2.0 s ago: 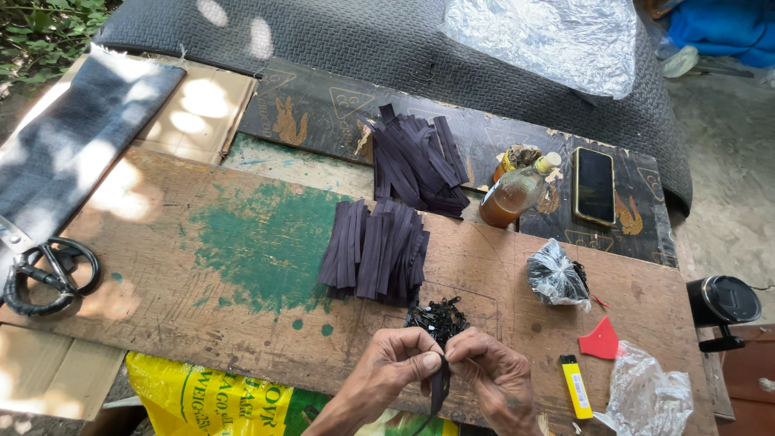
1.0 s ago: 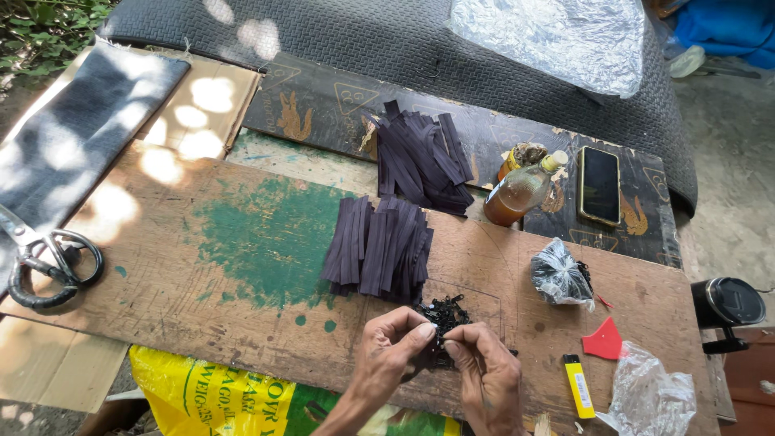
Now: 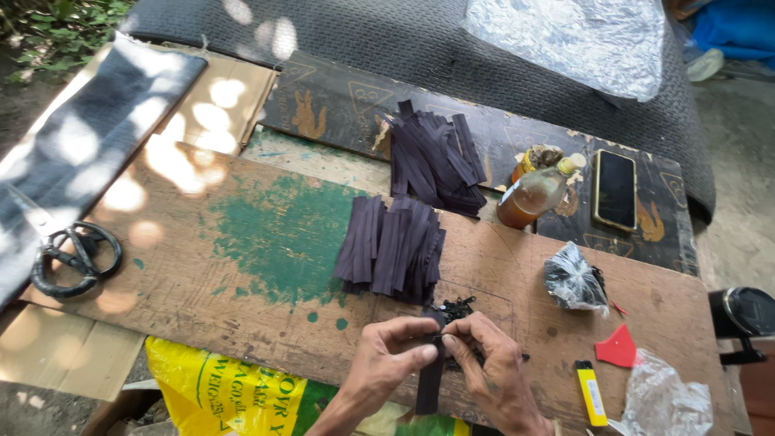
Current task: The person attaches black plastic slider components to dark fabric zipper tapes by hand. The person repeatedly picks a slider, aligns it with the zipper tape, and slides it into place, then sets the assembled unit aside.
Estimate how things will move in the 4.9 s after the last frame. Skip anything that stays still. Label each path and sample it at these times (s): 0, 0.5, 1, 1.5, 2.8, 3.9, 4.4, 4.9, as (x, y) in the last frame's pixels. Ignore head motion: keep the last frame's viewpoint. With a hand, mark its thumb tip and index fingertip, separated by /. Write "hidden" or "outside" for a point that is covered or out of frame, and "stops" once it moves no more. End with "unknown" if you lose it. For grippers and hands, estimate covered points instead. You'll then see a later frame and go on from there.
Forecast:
dark zipper tape: (430, 367) (321, 355) (330, 336) stops
dark zipper tape: hidden hidden hidden hidden hidden hidden (449, 248) (476, 301)
stack of dark zipper tapes: (391, 247) (391, 247) (410, 258) (429, 252) (417, 248) (433, 261) (432, 263) (436, 257)
pile of black sliders: (453, 320) (453, 320) (453, 320) (453, 320) (460, 344) (456, 352) stops
left hand: (430, 351)/(434, 326) (348, 302)/(340, 285) (423, 258)/(412, 235) (420, 249)/(392, 219) (454, 373)/(446, 334) (424, 275)/(401, 241) (426, 277)/(402, 240) (450, 294)/(480, 310)
right hand: (446, 340)/(447, 338) (441, 322)/(442, 312) (453, 309)/(454, 296) (455, 276)/(467, 248) (470, 327)/(456, 302) (435, 258)/(447, 225) (439, 249)/(443, 242) (497, 292)/(489, 290)

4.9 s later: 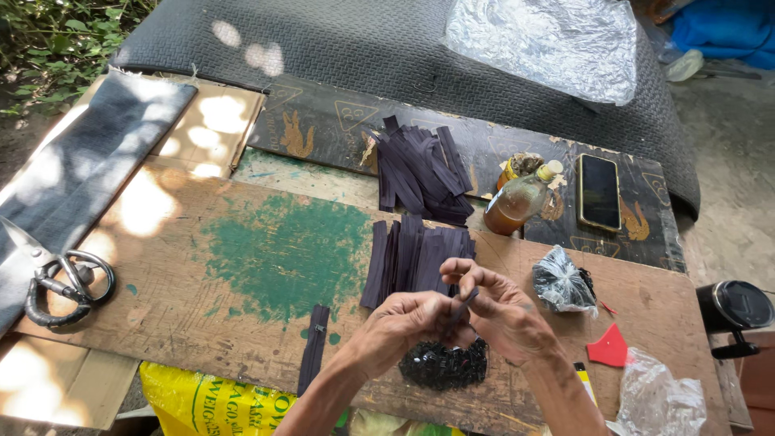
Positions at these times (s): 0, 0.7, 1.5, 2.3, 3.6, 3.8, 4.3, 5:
dark zipper tape: (458, 308) (442, 336) (438, 380) (423, 363) (431, 319) (402, 330) (415, 329) (433, 346)
pile of black sliders: (443, 363) (456, 364) (460, 368) (459, 408) stops
left hand: (432, 301)/(462, 316) (433, 373)/(427, 364) (416, 394)/(419, 385) (409, 374)/(400, 368) (434, 330)/(443, 318) (415, 338)/(419, 334) (420, 340)/(421, 344) (438, 353)/(439, 357)
right hand: (478, 298)/(471, 296) (483, 348)/(460, 326) (484, 336)/(468, 311) (515, 349)/(502, 324) (448, 300)/(457, 274) (480, 324)/(479, 305) (469, 325)/(456, 310) (461, 344)/(452, 332)

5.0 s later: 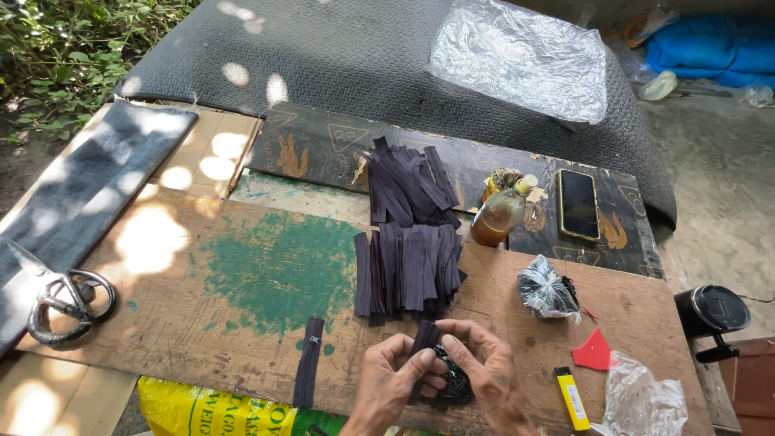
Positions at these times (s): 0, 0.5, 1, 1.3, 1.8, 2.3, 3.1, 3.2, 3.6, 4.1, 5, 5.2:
dark zipper tape: (424, 345) (425, 370) (428, 371) (430, 362) (396, 380) (401, 385) (399, 388) (400, 388) (403, 388) (407, 385) (420, 400) (419, 401)
black zipper slider: hidden hidden hidden hidden hidden (426, 338) (462, 329) (462, 329) (459, 327) (457, 338) (440, 356) (439, 356)
left hand: (429, 352)/(430, 356) (431, 350)/(426, 334) (423, 346)/(415, 349) (437, 361)/(427, 329) (405, 360)/(406, 356) (409, 360)/(410, 356) (410, 358)/(413, 356) (410, 358)/(413, 356) (413, 359)/(415, 357) (417, 358)/(420, 358) (431, 364)/(436, 371) (431, 365)/(436, 372)
right hand: (451, 343)/(442, 332) (444, 351)/(437, 343) (439, 350)/(436, 351) (446, 342)/(439, 345) (483, 337)/(479, 332) (439, 339)/(432, 335) (483, 318)/(476, 313) (479, 321)/(472, 316) (466, 319)/(458, 320) (466, 343)/(461, 334) (453, 357)/(446, 350) (452, 359)/(444, 352)

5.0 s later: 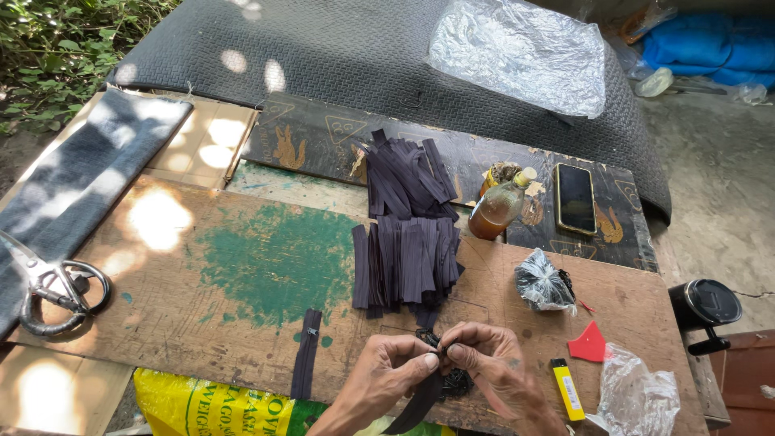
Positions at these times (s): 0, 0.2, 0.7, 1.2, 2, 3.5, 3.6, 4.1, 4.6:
dark zipper tape: (423, 395) (422, 395) (420, 395) (426, 362) (434, 368) (427, 384) (427, 384) (427, 383) (428, 390)
black zipper slider: (442, 351) (441, 351) (438, 350) (435, 335) (443, 356) (438, 354) (438, 354) (437, 352) (436, 362)
left hand: (433, 359)/(439, 366) (433, 360)/(438, 367) (432, 357)/(438, 360) (427, 335)/(432, 340) (434, 361)/(436, 367) (431, 352)/(435, 355) (429, 353)/(436, 356) (429, 352)/(435, 352) (427, 361)/(434, 363)
right hand: (455, 352)/(448, 345) (454, 354)/(446, 347) (445, 356)/(441, 353) (441, 340)/(442, 319) (457, 370)/(449, 327) (448, 363)/(444, 345) (448, 363)/(444, 345) (448, 362)/(442, 345) (445, 372)/(439, 357)

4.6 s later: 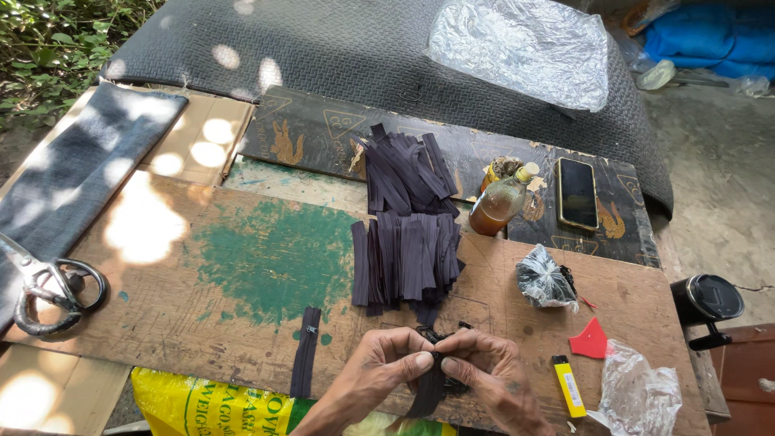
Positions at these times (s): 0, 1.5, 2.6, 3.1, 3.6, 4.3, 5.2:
dark zipper tape: (429, 385) (435, 382) (437, 367) (429, 363) (427, 356) (428, 365) (418, 361)
black zipper slider: (437, 357) (441, 351) (447, 344) (440, 337) (434, 339) (434, 337) (427, 331)
left hand: (428, 356)/(435, 358) (433, 350)/(437, 356) (439, 336)/(442, 339) (430, 324)/(431, 334) (404, 308)/(426, 323) (437, 357)/(443, 325) (425, 312)/(430, 324)
right hand: (446, 367)/(440, 352) (447, 359)/(449, 355) (459, 359)/(475, 341) (447, 340)/(448, 340) (442, 336)/(441, 339) (439, 336)/(443, 335) (433, 331)/(433, 331)

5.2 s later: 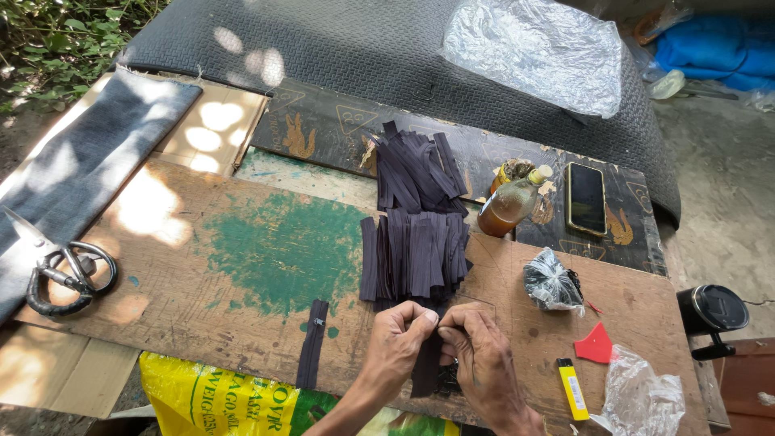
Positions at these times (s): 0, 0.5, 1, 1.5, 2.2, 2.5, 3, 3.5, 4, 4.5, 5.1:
dark zipper tape: (427, 360) (381, 358) (326, 324) (316, 303) (314, 326) stops
dark zipper tape: hidden hidden hidden (428, 303) (432, 351) (438, 343) (437, 354) (437, 348) (403, 367) stops
black zipper slider: (437, 329) hidden hidden hidden (323, 304) stops
left hand: (436, 311)/(440, 323) (388, 311)/(395, 323) (333, 336)/(310, 302) (324, 314)/(305, 285) (439, 337)/(430, 309) (440, 334)/(439, 321) (439, 331)/(440, 331) (448, 342)/(445, 332) (419, 342)/(420, 341) stops
right hand: (443, 330)/(443, 330) (444, 339)/(445, 312) (472, 324)/(471, 316) (424, 291)/(425, 285) (456, 330)/(448, 321) (452, 334)/(447, 327) (448, 339)/(445, 334) (457, 326)/(449, 326) (496, 316)/(491, 311) (471, 330)/(467, 326) (492, 317)/(484, 314)

